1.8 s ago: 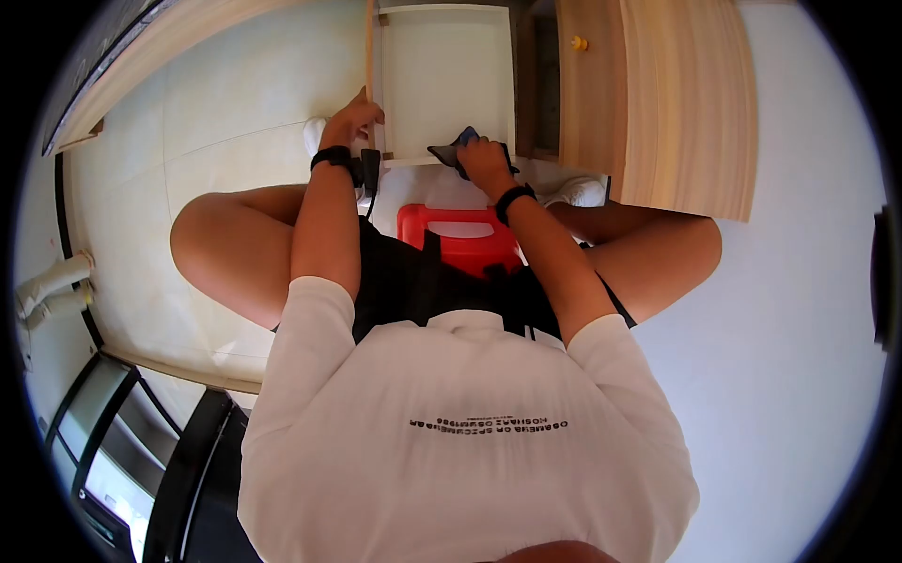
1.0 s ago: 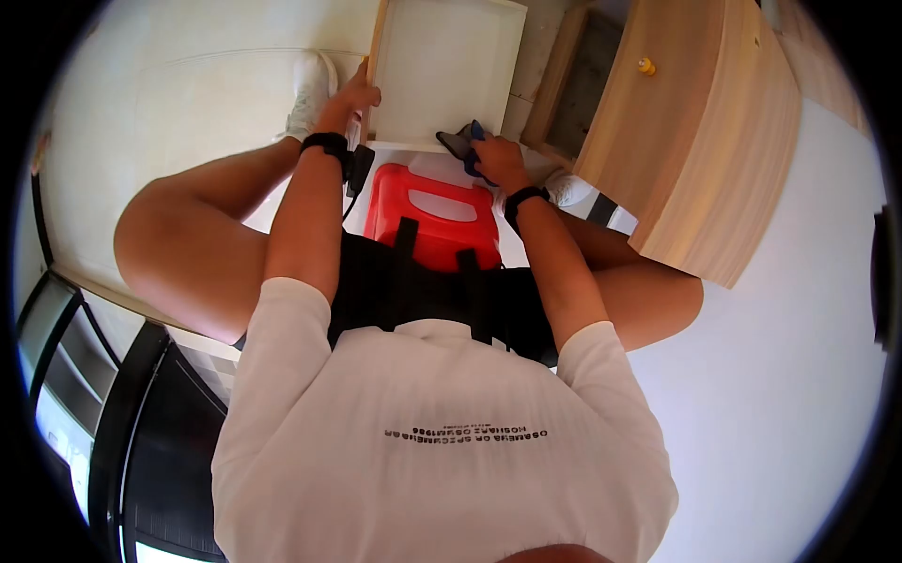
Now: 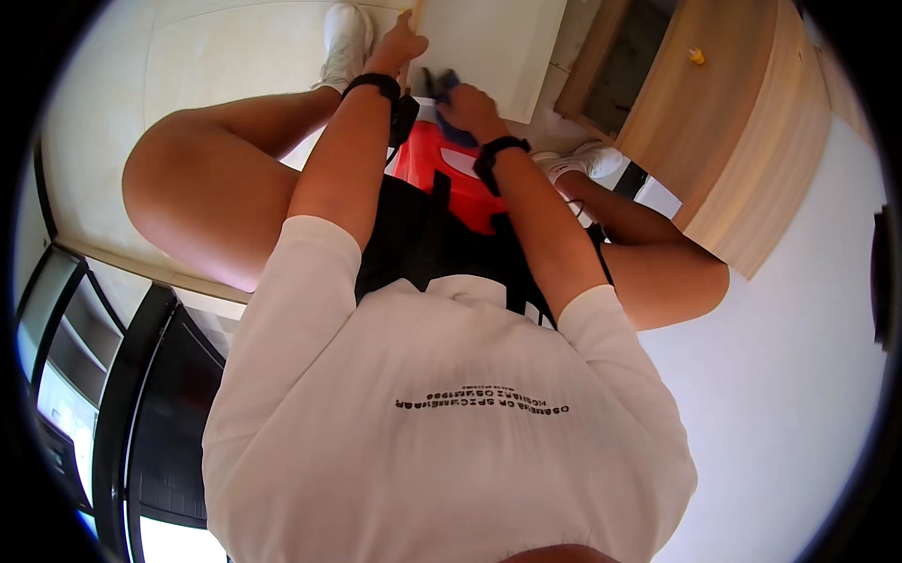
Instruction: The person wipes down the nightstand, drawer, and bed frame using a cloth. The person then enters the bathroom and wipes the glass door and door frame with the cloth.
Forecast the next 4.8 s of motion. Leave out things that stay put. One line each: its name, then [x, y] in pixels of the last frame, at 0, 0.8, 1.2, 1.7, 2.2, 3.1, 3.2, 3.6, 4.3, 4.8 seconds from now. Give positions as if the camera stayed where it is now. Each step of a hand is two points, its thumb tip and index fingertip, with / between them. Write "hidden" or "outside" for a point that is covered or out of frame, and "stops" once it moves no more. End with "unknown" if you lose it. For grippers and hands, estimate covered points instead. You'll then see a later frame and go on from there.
blue and gray cloth: [444, 104] [509, 96] [523, 81] [535, 40] [539, 21] outside outside outside outside outside
wooden drawer with white interior: [485, 49] [479, 23] [482, 25] [483, 20] [486, 16] [482, 13] [482, 13] [479, 9] [487, 12] [486, 13]
left hand: [415, 38]/[401, 5] [414, 43]/[403, 9] [417, 27]/outside [415, 6]/outside stops
right hand: [434, 104]/[445, 100] [525, 106]/[528, 106] [537, 86]/[539, 67] [555, 34]/[559, 7] [548, 19]/[565, 5] outside outside outside outside outside

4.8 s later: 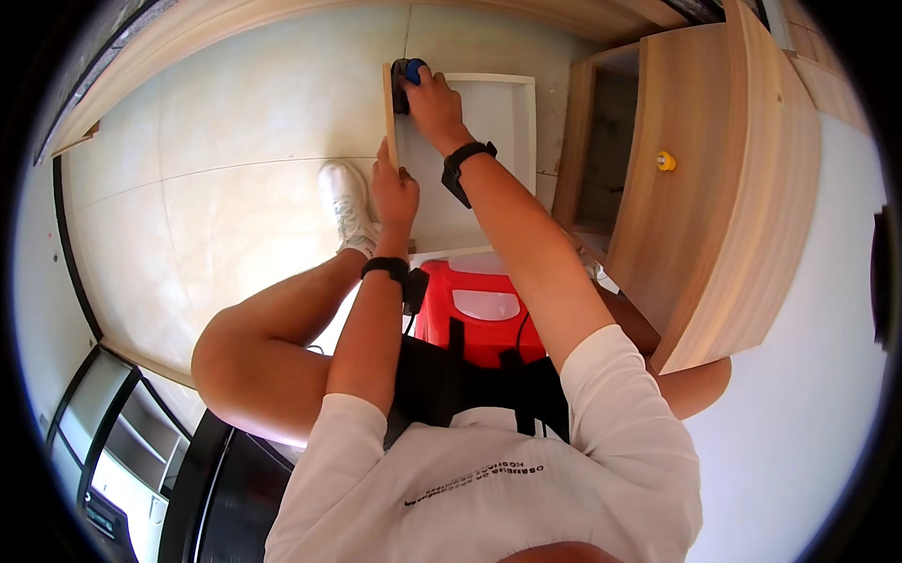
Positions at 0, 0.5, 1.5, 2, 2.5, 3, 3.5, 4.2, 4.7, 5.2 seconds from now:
blue and gray cloth: [407, 82] [497, 87] [511, 121] [513, 124] [515, 159] [512, 125] [517, 121] [511, 220] [510, 230] [511, 221]
right hand: [416, 90]/[407, 76] [501, 83]/[507, 77] [520, 120]/[528, 95] [525, 111]/[531, 85] [524, 155]/[532, 129] [521, 109]/[525, 79] [527, 110]/[533, 84] [522, 222]/[537, 194] [515, 228]/[520, 224] [520, 195]/[532, 184]

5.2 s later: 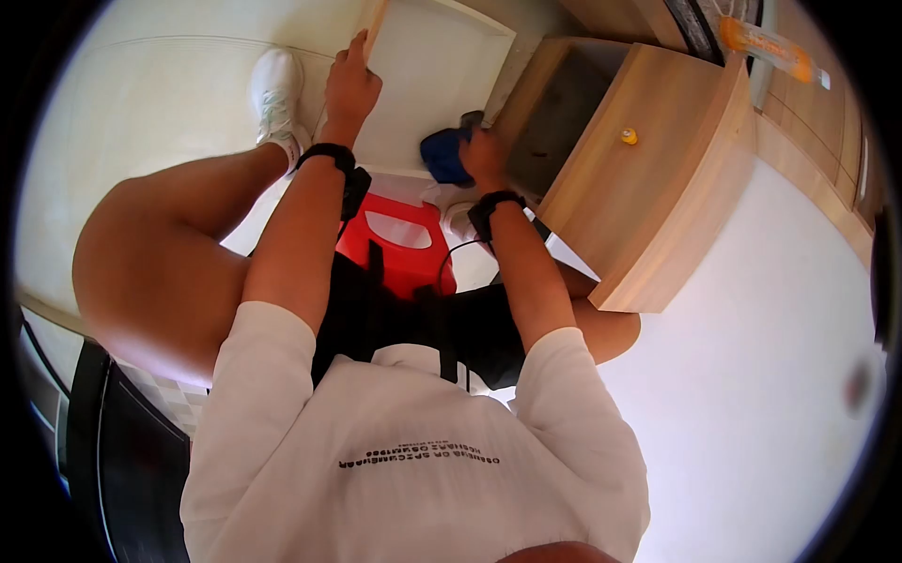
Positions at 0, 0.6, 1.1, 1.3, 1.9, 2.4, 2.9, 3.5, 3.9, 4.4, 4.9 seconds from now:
blue and gray cloth: [448, 152] [458, 133] [433, 169] [382, 160] [432, 167] [388, 160] [412, 160] [437, 165] [394, 161] [431, 167] [357, 156]
left hand: [370, 64]/[370, 24] [370, 64]/[369, 24] [370, 62]/[369, 23] [370, 63]/[370, 24] [371, 63]/[372, 24] [371, 63]/[371, 24] [370, 63]/[370, 23] [371, 62]/[370, 23] [370, 62]/[370, 23] [377, 56]/[370, 24] [358, 51]/[351, 57]
right hand: [466, 130]/[479, 123] [465, 124]/[482, 122] [420, 166]/[440, 157] [371, 166]/[389, 151] [430, 174]/[439, 160] [404, 172]/[412, 155] [407, 161]/[413, 155] [443, 168]/[447, 164] [386, 166]/[397, 152] [436, 175]/[445, 162] [347, 134]/[350, 129]

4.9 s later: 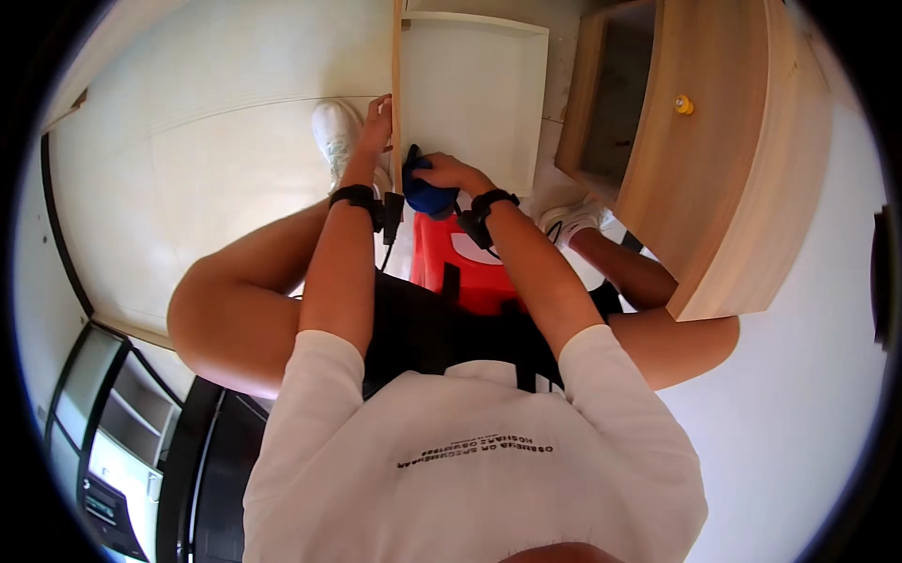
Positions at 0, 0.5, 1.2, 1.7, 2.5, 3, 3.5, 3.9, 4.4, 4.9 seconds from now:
blue and gray cloth: [427, 189] [412, 128] [421, 98] [418, 90] [476, 166] [553, 159] [764, 315] [730, 273] [720, 297] [718, 275]
wooden drawer with white interior: [467, 106] [465, 108] [471, 103] [468, 101] [483, 100] [551, 89] [556, 108] [550, 106] [550, 105] [528, 144]
left hand: [388, 95]/[390, 100] [394, 107]/[389, 93] [421, 109]/[392, 87] [418, 136]/[405, 106] [415, 138]/[408, 94] [464, 113]/[460, 51] [464, 110]/[470, 48] [459, 100]/[463, 48] [467, 102]/[470, 53] [465, 99]/[467, 87]
right hand: [410, 171]/[415, 164] [408, 124]/[412, 99] [417, 86]/[414, 60] [417, 62]/[418, 34] [469, 157]/[475, 144] [542, 180]/[563, 140] [825, 322]/[830, 315] [762, 287]/[781, 272] [704, 324]/[769, 277] [719, 297]/[769, 256]

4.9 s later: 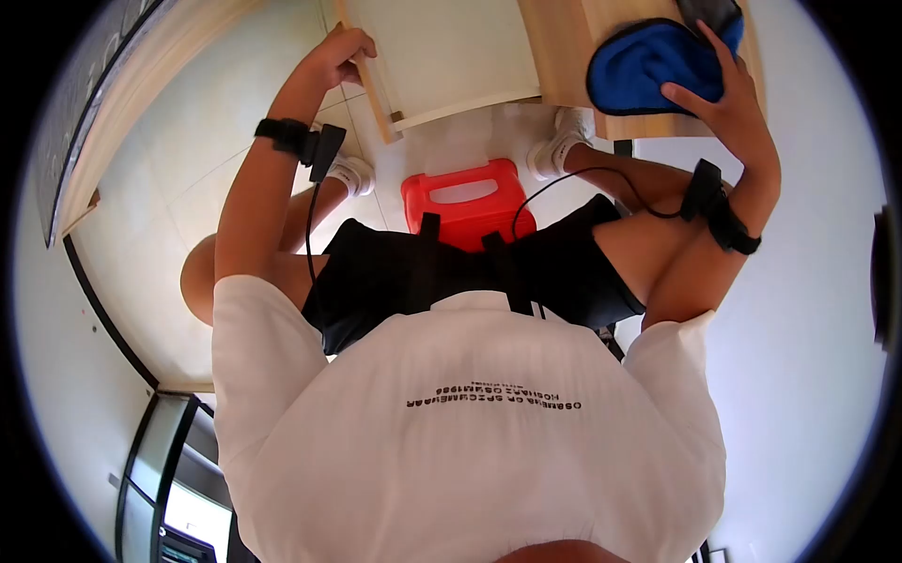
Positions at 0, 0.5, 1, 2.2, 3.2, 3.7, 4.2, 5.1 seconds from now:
blue and gray cloth: [660, 63] [673, 57] [679, 47] [682, 47] [681, 27] [674, 30] [629, 12] [637, 91]
wooden drawer with white interior: [444, 49] [446, 38] [425, 17] [443, 21] [497, 9] [504, 17] stops
left hand: [378, 38]/[380, 32] [383, 44]/[375, 27] [373, 45]/[361, 16] [417, 41]/[392, 10] outside outside [597, 29]/outside [579, 61]/[610, 50]
right hand: [674, 83]/[698, 22] [672, 81]/[705, 25] [673, 85]/[704, 24] [669, 73]/[704, 21] [683, 50]/[696, 17] [680, 55]/outside [643, 43]/outside [667, 95]/[656, 66]

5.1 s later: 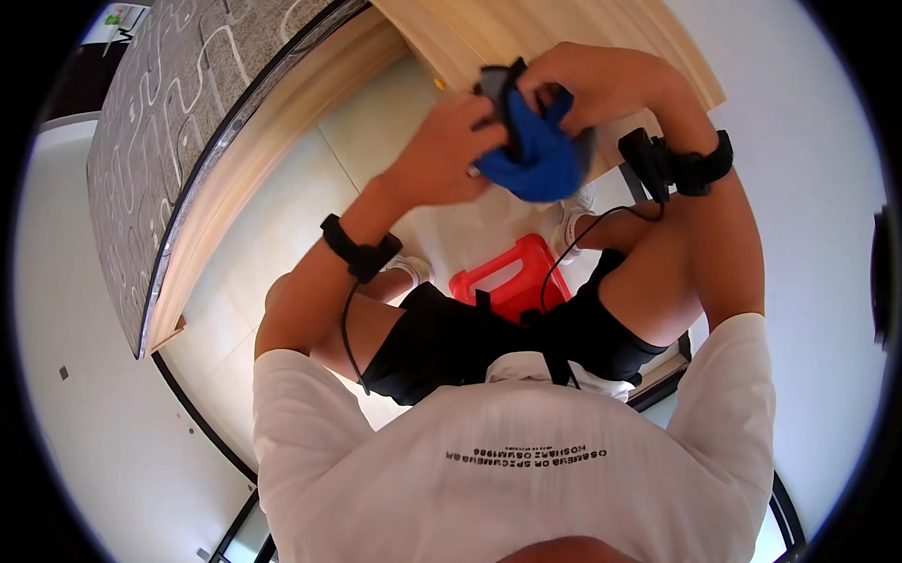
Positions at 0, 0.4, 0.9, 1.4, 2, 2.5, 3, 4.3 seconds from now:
blue and gray cloth: [531, 138] [471, 87] [437, 43] [492, 81] [477, 87] [479, 116] [482, 100] [250, 73]
left hand: [468, 143]/[482, 119] [460, 127]/[451, 101] [411, 64]/[398, 54] [442, 86]/[439, 59] [449, 111]/[464, 70] [448, 118]/[458, 98] [450, 116]/[454, 86] [226, 91]/[224, 66]
right hand: [564, 122]/[537, 102] [540, 60]/[507, 33] [540, 14]/outside [536, 20]/[518, 14] [537, 108]/[512, 85] [533, 131]/[509, 112] [547, 134]/[534, 116] [240, 120]/[225, 69]

